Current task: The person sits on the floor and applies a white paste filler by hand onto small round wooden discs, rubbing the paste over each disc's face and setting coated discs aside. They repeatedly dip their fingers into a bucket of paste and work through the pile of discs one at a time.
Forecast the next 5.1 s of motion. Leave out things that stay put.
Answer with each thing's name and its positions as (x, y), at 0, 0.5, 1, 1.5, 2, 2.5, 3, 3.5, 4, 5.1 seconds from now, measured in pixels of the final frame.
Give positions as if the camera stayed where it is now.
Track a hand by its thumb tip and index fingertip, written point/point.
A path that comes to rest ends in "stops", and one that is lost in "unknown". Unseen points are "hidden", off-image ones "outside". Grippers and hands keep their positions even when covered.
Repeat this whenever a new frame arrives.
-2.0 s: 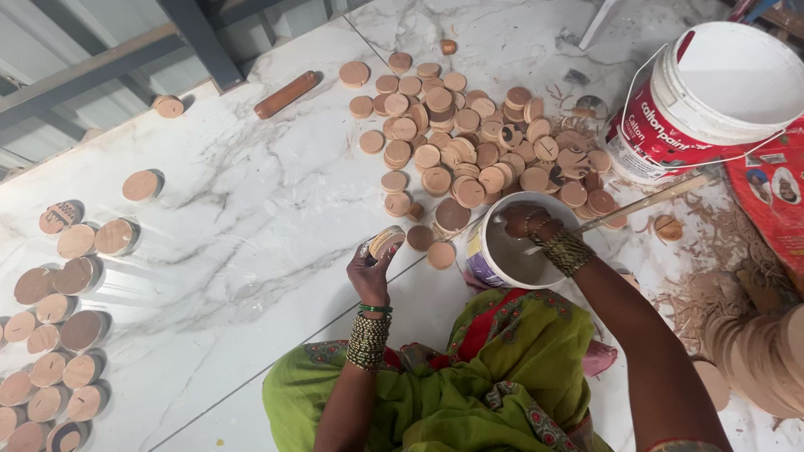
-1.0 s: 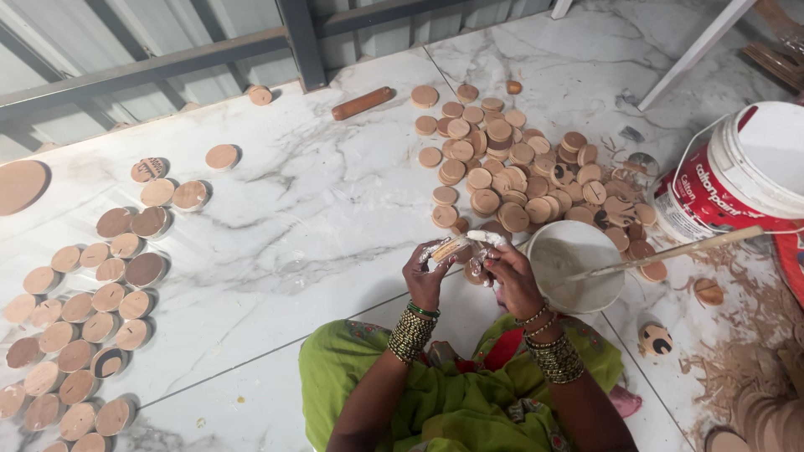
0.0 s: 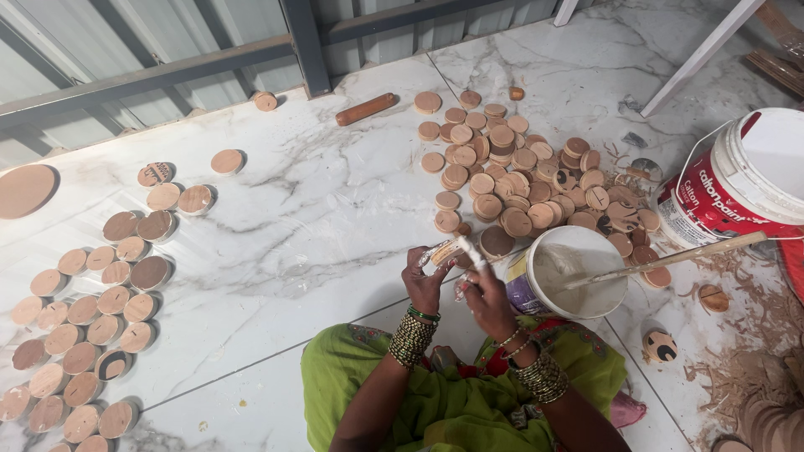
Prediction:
left hand: (453, 262)/(442, 248) (451, 261)/(440, 246) (446, 259)/(439, 245) (446, 260)/(438, 244) (450, 259)/(435, 243) (443, 257)/(436, 247) (437, 255)/(433, 243) (441, 260)/(438, 246) (444, 260)/(436, 247) (448, 259)/(441, 245)
right hand: (464, 283)/(470, 260) (473, 277)/(469, 264) (452, 299)/(442, 266) (458, 293)/(451, 261) (466, 281)/(466, 257) (464, 281)/(459, 278) (455, 283)/(452, 255) (445, 289)/(447, 273) (458, 281)/(460, 257) (466, 275)/(469, 249)

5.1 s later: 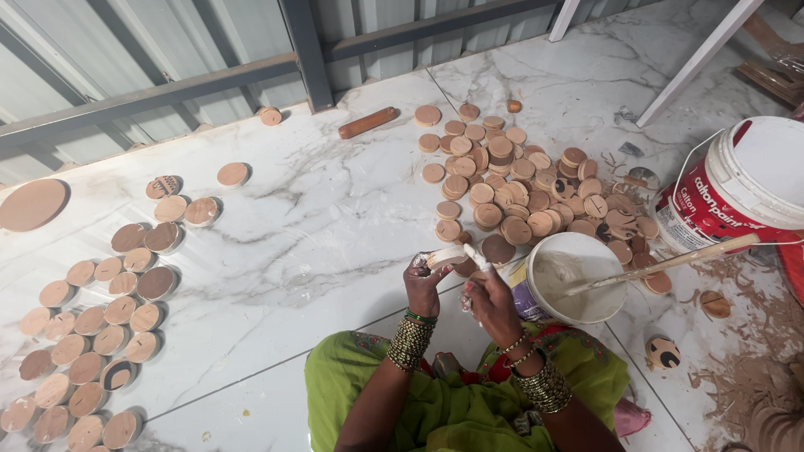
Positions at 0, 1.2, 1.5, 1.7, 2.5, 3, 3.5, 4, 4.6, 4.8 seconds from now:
left hand: (450, 267)/(442, 253) (450, 268)/(445, 256) (453, 268)/(446, 255) (452, 269)/(440, 256) (453, 272)/(439, 262) (453, 270)/(435, 261) stops
right hand: (467, 282)/(470, 257) (449, 298)/(457, 274) (464, 285)/(475, 274) (454, 295)/(463, 270) (470, 288)/(473, 250) (477, 278)/(479, 258) (472, 285)/(469, 259) (464, 295)/(455, 261) (466, 287)/(465, 282) (471, 281)/(472, 263)

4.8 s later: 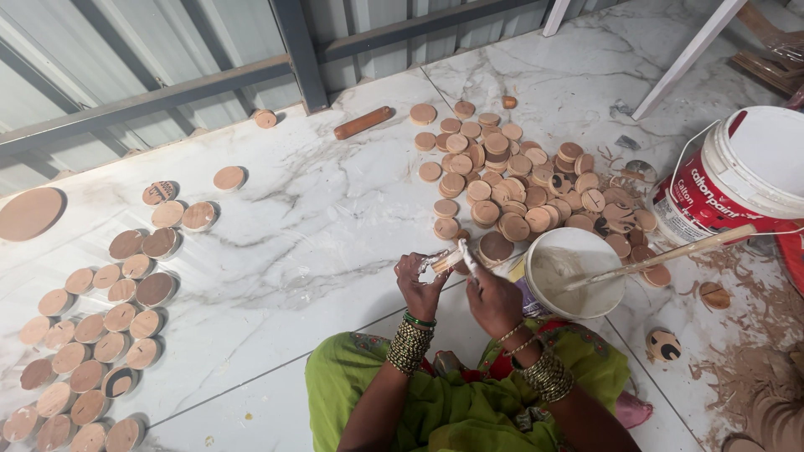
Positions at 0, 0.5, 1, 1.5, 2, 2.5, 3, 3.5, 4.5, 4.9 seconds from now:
left hand: (450, 269)/(432, 262) (451, 271)/(434, 263) (450, 270)/(437, 257) (440, 265)/(436, 250) (441, 268)/(435, 254) (436, 268)/(433, 253) (447, 271)/(444, 260) (447, 264)/(417, 235) (443, 277)/(426, 260) (439, 281)/(421, 268)
right hand: (470, 279)/(470, 261) (470, 288)/(469, 253) (471, 286)/(470, 257) (473, 283)/(471, 284) (454, 293)/(458, 270) (466, 290)/(470, 261) (439, 305)/(441, 276) (452, 302)/(451, 265) (552, 241)/(556, 235) (531, 276)/(532, 269)

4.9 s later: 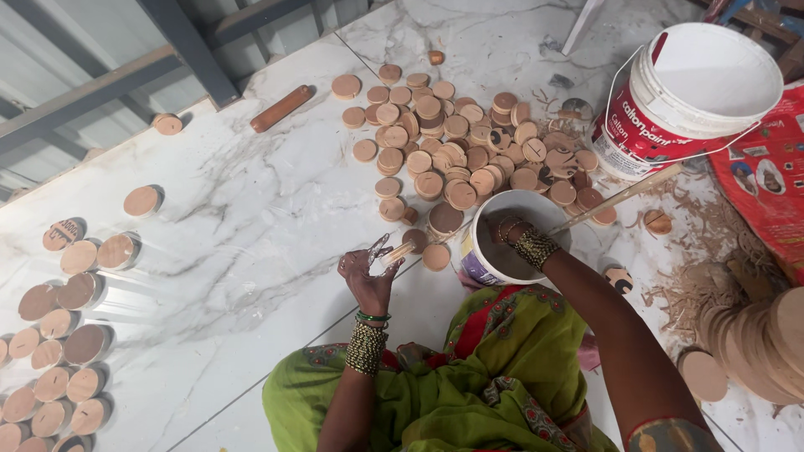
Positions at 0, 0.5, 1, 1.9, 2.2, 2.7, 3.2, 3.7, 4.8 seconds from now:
left hand: (399, 264)/(377, 255) (398, 266)/(381, 243) (407, 265)/(388, 247) (413, 254)/(397, 245) (413, 254)/(395, 245) (406, 252)/(390, 245) (408, 252)/(390, 246) (406, 252)/(386, 234) (413, 253)/(376, 235)
right hand: (490, 238)/(489, 230) (482, 243)/(477, 236) (509, 223)/(498, 214) (449, 257)/(441, 254) (435, 258)/(431, 244) (415, 279)/(414, 257) (414, 289)/(409, 259) (415, 281)/(416, 257) (421, 275)/(422, 254)

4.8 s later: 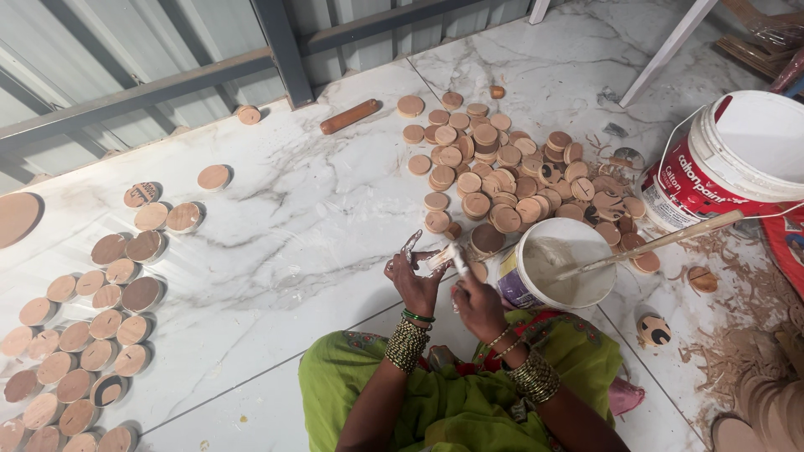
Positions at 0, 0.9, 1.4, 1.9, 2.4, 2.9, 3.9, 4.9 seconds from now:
small round wooden disc: (441, 259) (441, 258) (440, 257) (441, 257) (441, 254) (433, 255) (442, 255) (154, 435)
left hand: (448, 265)/(416, 242) (440, 267)/(417, 233) (441, 261)/(413, 231) (442, 261)/(412, 233) (442, 264)/(412, 235) (433, 260)/(425, 247) (447, 254)/(423, 241) (193, 381)/(153, 374)
right hand: (453, 288)/(457, 268) (444, 296)/(447, 280) (444, 296)/(445, 283) (445, 295)/(446, 278) (445, 295)/(444, 280) (472, 280)/(469, 281) (451, 295)/(452, 297) (490, 262)/(488, 238)

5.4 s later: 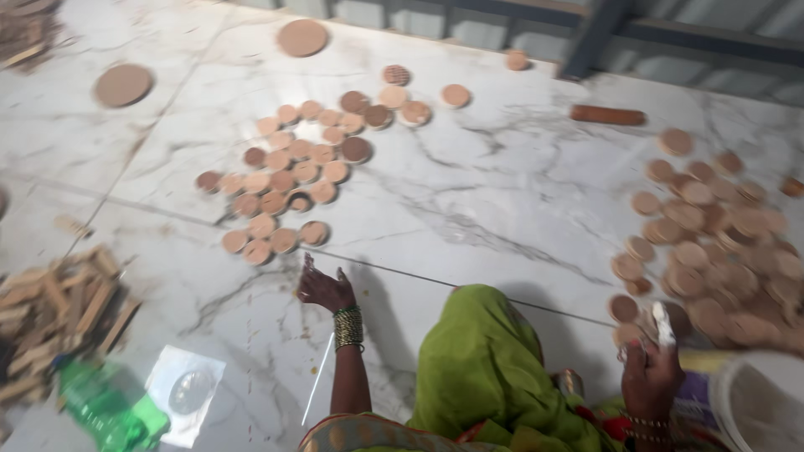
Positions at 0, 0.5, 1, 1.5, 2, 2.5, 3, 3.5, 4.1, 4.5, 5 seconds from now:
wooden disc with one dark face: (623, 308) (623, 308) (623, 308) (605, 307) (655, 295) (646, 332) (631, 306) (643, 326) (746, 444) outside hidden
small round wooden disc: (627, 335) (627, 335) (627, 335) (627, 335) (627, 335) (627, 335) (627, 335) (627, 335) (627, 335) (611, 337) (629, 314)
left hand: (339, 261)/(301, 256) (507, 224)/(522, 196) (592, 301)/(608, 296) (573, 305)/(578, 302) (591, 305)/(602, 289) (583, 337)/(592, 334) (577, 311)/(585, 311) (590, 334)/(593, 314) (601, 363)/(605, 328) (590, 356)/(609, 314) (611, 296)/(622, 300)
right hand: (637, 343)/(660, 323) (741, 399)/(745, 409) (659, 383)/(661, 371) (632, 381)/(631, 379) (685, 391)/(687, 388) (662, 393)/(655, 381) (657, 380)/(656, 369) (655, 383)/(674, 370) outside outside outside

